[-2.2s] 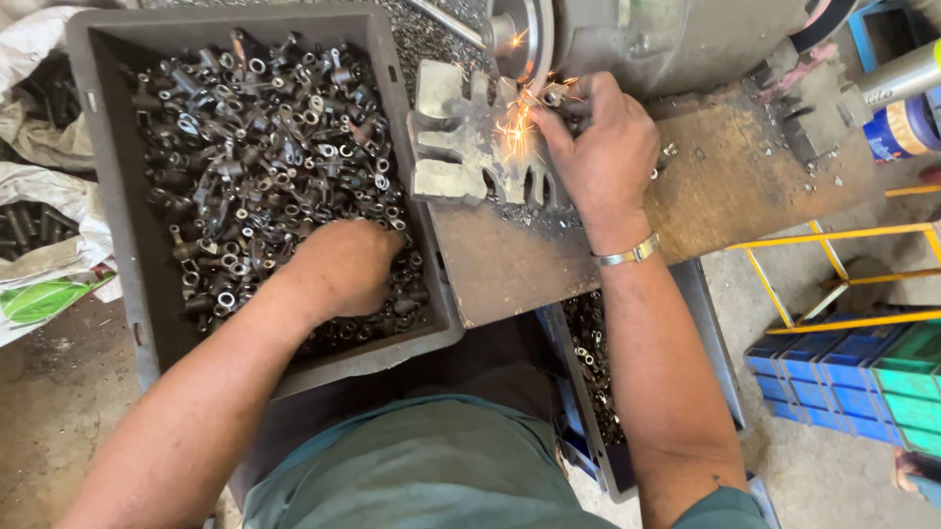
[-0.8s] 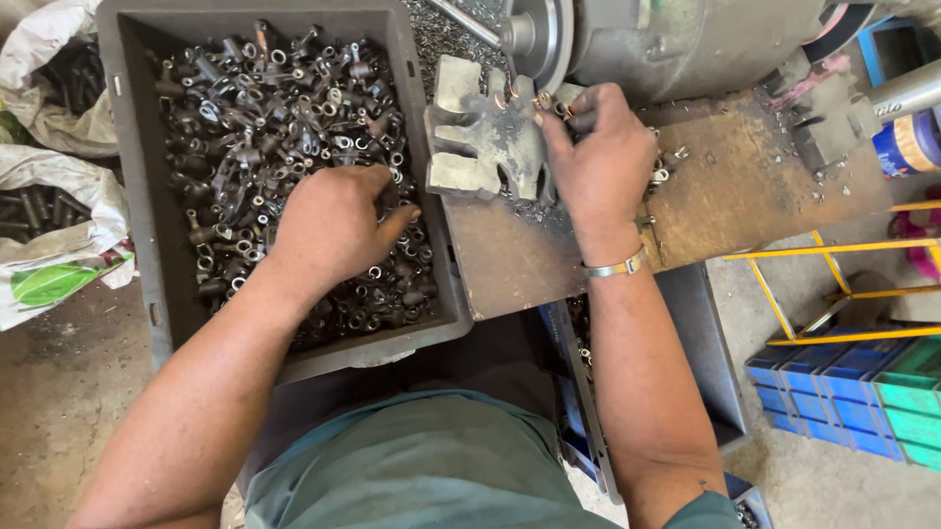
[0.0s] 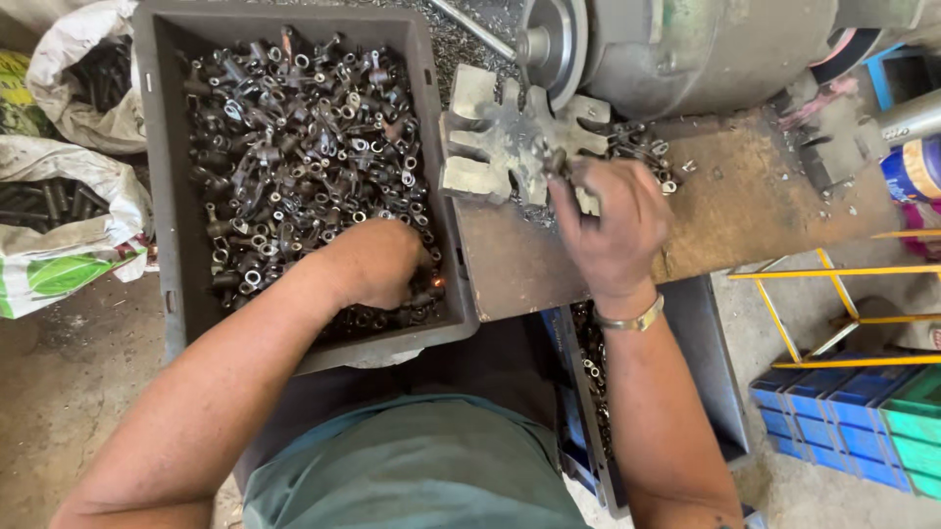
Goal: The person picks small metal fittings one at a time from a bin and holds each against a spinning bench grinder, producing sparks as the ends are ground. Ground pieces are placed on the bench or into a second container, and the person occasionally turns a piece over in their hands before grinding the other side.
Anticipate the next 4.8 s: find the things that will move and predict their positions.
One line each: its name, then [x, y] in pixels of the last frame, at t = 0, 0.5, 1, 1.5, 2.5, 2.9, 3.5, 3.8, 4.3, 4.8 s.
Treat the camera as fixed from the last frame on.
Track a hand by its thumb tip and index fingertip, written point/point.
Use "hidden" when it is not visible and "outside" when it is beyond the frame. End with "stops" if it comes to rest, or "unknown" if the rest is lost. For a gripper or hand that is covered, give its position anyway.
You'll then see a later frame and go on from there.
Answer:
small dark metal fitting: [559, 165] [586, 164] [550, 110] hidden hidden hidden hidden hidden hidden hidden
small dark metal fitting: hidden hidden hidden [467, 223] [640, 242] [601, 238] [631, 233] hidden hidden hidden
small dark metal fitting: hidden hidden hidden hidden hidden hidden [498, 314] [585, 173] [576, 124] [564, 117]
left hand: [410, 289]/[423, 274] [387, 228]/[393, 211] [394, 231]/[369, 205] [461, 219]/[458, 208] [362, 263]/[352, 241] [250, 199]/[247, 177] [478, 323]/[489, 289] [405, 273]/[413, 234] [343, 277]/[332, 243] [341, 278]/[332, 258]
right hand: [551, 172]/[582, 171] [580, 177]/[618, 167] [542, 134]/[573, 117] [480, 241]/[487, 239] [616, 213]/[639, 210] [574, 219]/[591, 216] [487, 327]/[511, 286] [564, 189]/[592, 160] [557, 135]/[593, 125] [537, 137]/[574, 120]

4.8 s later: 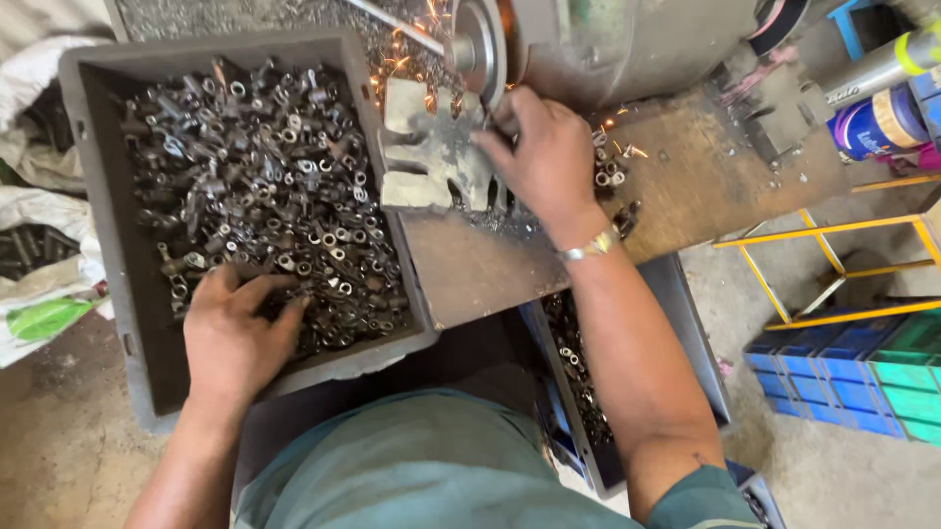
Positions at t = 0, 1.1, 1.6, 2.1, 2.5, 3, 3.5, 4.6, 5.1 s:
small dark metal fitting: [497, 118] [505, 125] [504, 113] [536, 166] hidden hidden hidden hidden hidden
small dark metal fitting: hidden hidden hidden hidden [386, 293] [520, 139] [510, 112] hidden hidden
left hand: [298, 300]/[286, 282] [307, 285]/[289, 257] [304, 284]/[291, 259] [304, 271]/[284, 257] [363, 291]/[366, 270] [400, 283]/[392, 262] [399, 307]/[393, 285] [411, 314]/[407, 295] [412, 311]/[406, 288]
right hand: [474, 140]/[507, 120] [484, 135]/[521, 122] [484, 118]/[524, 109] [534, 178]/[549, 180] [493, 259]/[519, 219] [491, 141]/[524, 112] [497, 124]/[536, 107] [619, 117]/[654, 95] [626, 156]/[674, 133]

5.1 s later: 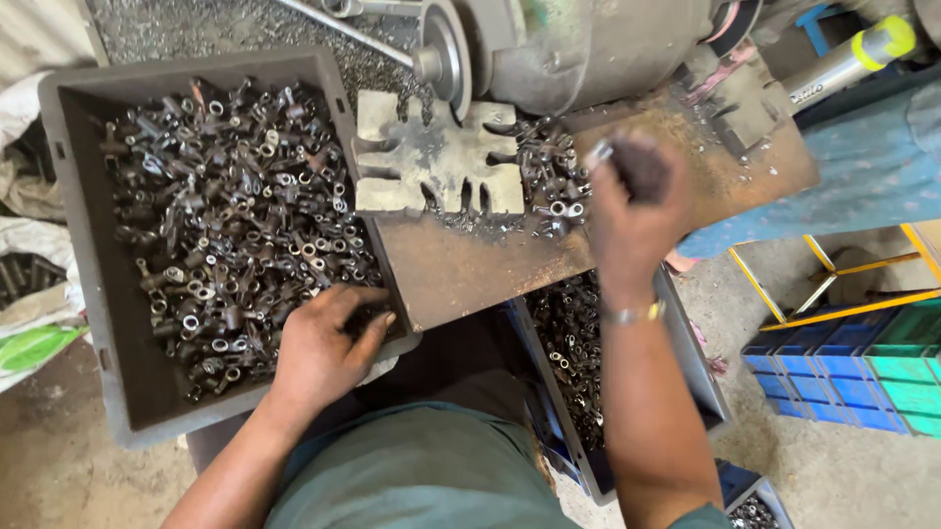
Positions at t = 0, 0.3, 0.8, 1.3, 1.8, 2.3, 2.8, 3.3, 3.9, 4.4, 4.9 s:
small dark metal fitting: [607, 157] [430, 317] [410, 335] [393, 348] hidden hidden hidden hidden hidden hidden hidden
small dark metal fitting: hidden hidden hidden hidden hidden [320, 234] [404, 244] [478, 129] [480, 116] [514, 151] hidden
left hand: [391, 317]/[385, 294] [409, 336]/[412, 303] [398, 347]/[398, 319] [366, 321]/[367, 297] [293, 273]/[308, 252] [332, 256]/[321, 225] [382, 257]/[386, 223] [347, 327]/[339, 303] [345, 349]/[336, 320] [340, 306]/[334, 291] [380, 258]/[388, 253]
right hand: [591, 155]/[635, 129] [433, 347]/[459, 280] [428, 346]/[434, 317] [418, 359]/[426, 332] [532, 245]/[547, 246] [469, 267]/[497, 266] [417, 260]/[438, 222] [461, 141]/[485, 115] [467, 128]/[499, 107] [515, 162]/[533, 159] [446, 279]/[452, 285]

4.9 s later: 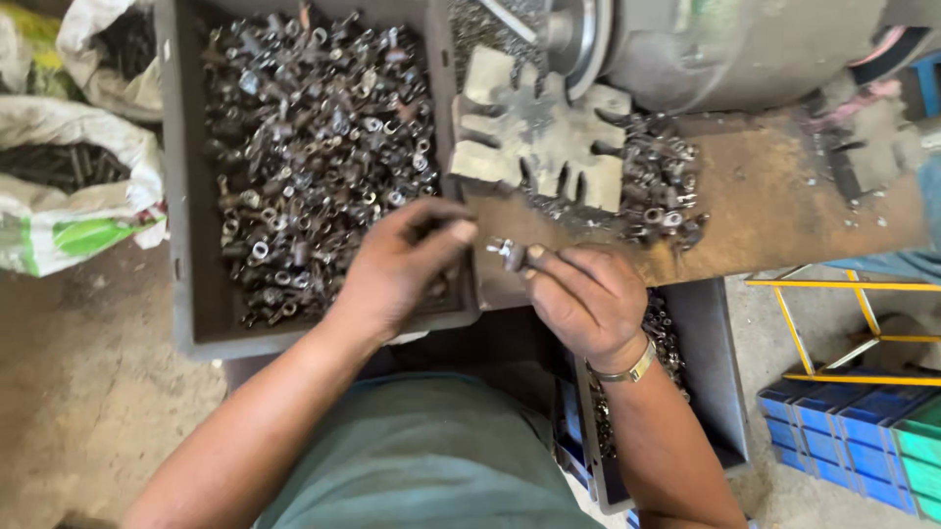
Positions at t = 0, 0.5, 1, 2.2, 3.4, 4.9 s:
small dark metal fitting: [509, 253] [515, 251] [485, 260] [600, 103] [593, 150] hidden
left hand: [464, 229]/[469, 225] [452, 229]/[447, 227] [475, 237]/[482, 220] [439, 286]/[437, 263] [355, 188]/[354, 180] [464, 196]/[443, 183]
right hand: [528, 267]/[535, 275] [544, 269]/[543, 272] [472, 287]/[517, 253] [582, 116]/[628, 104] [578, 158]/[614, 140] [551, 155]/[589, 126]

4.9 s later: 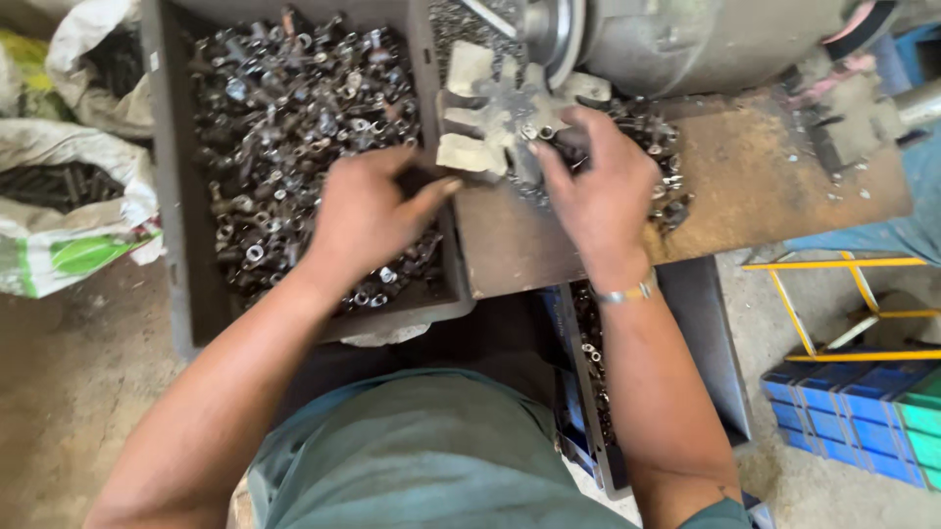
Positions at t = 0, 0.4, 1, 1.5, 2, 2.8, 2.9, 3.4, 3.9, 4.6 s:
small dark metal fitting: [547, 137] [568, 93] [561, 113] [606, 152] hidden hidden hidden hidden hidden hidden
pile of small metal fittings: [657, 162] [657, 162] [657, 162] [657, 162] [657, 162] [630, 151] [629, 156] [677, 179] [727, 174] [742, 187]
left hand: [450, 188]/[429, 177] [419, 272]/[409, 236] [417, 256]/[411, 238] [422, 213]/[446, 204] [487, 234]/[476, 219] [487, 195]/[431, 139] [487, 190]/[433, 142] [489, 199]/[431, 163] [445, 208]/[408, 150] [350, 253]/[333, 226]
right hand: [533, 144]/[567, 114] [552, 104]/[593, 89] [549, 117]/[567, 105] [599, 162]/[622, 158] [505, 259]/[506, 255] [577, 166]/[605, 98] [579, 171]/[603, 109] [662, 173]/[673, 128] [609, 166]/[603, 114] [674, 278]/[682, 240]

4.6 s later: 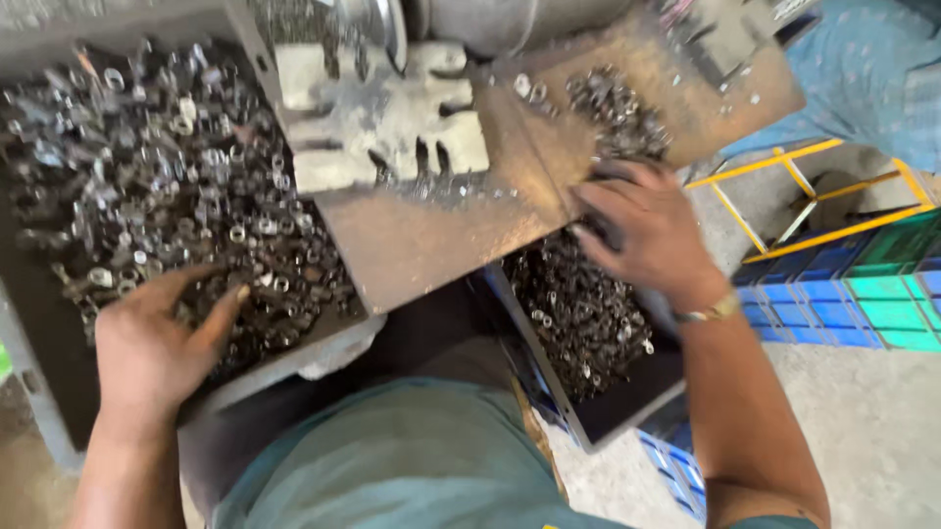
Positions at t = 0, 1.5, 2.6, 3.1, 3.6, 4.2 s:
small dark metal fitting: hidden [214, 293] [416, 66] [425, 59] [399, 125] [534, 128]
left hand: [243, 292]/[214, 268] [217, 296]/[216, 261] [345, 335]/[331, 307] [339, 339]/[322, 316] [225, 257]/[228, 257] [346, 209]/[347, 225]
right hand: [581, 229]/[577, 189] [505, 275]/[505, 260] [412, 83]/[441, 66] [408, 73]/[440, 47] [421, 136]/[436, 127] [374, 228]/[387, 195]

